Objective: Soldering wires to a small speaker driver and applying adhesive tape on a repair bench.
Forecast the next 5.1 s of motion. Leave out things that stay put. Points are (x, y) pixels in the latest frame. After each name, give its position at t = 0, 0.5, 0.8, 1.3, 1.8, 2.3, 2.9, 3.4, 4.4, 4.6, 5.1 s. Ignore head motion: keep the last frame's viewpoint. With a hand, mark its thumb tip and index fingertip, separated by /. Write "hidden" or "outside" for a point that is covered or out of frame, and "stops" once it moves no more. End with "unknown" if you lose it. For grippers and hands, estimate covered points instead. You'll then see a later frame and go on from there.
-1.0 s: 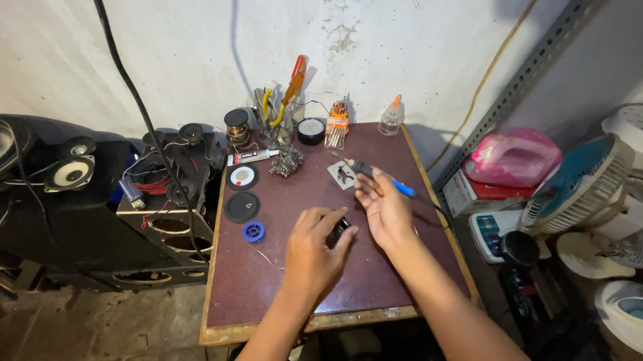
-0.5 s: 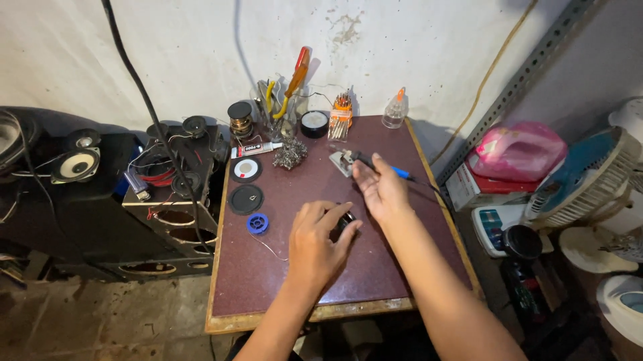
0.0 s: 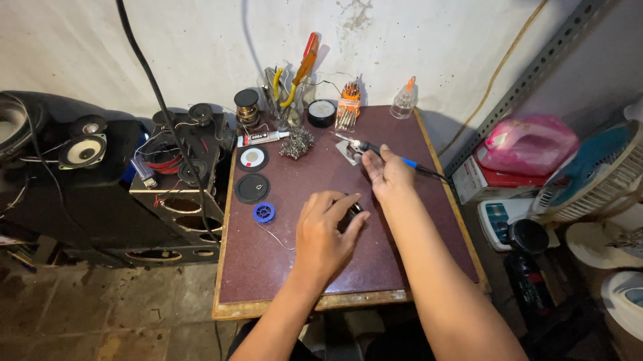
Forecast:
yellow square pad: hidden hidden hidden hidden (406, 217) (406, 217) (412, 213) (379, 218) (383, 213) stops
left hand: (368, 214)/(358, 199) (367, 216)/(359, 200) (365, 216)/(359, 200) (366, 220)/(359, 200) (365, 222)/(359, 200) (364, 225)/(357, 198) (350, 230)/(343, 194) (359, 228)/(352, 187) (349, 214)/(357, 205) stops
right hand: (386, 147)/(384, 152) (386, 146)/(385, 152) (387, 145)/(386, 151) (387, 147)/(387, 153) (387, 146)/(388, 157) (429, 140)/(433, 135) (407, 225)/(426, 201) (374, 223)/(375, 213) (380, 222)/(380, 212) stops

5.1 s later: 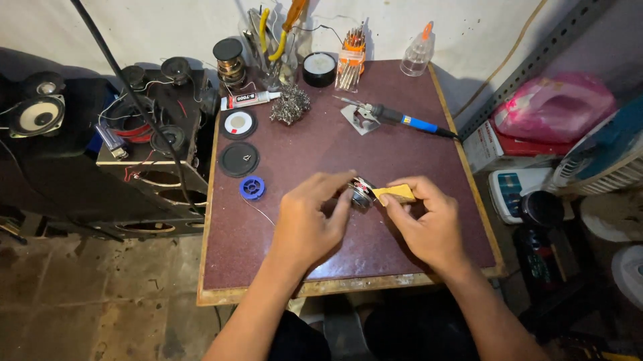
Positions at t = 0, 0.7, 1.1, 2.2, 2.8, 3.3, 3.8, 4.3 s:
yellow square pad: (394, 194) (390, 190) (372, 191) (376, 194) (372, 192) (378, 192) (375, 191) (388, 180)
left hand: (349, 192)/(358, 178) (354, 199)/(357, 192) stops
right hand: (386, 198)/(389, 188) (393, 189)/(390, 184) (367, 190)/(372, 178) (364, 190)/(370, 195) (361, 193)/(362, 192) (369, 191)/(371, 194) (360, 191)/(362, 191) (382, 176)/(382, 184)

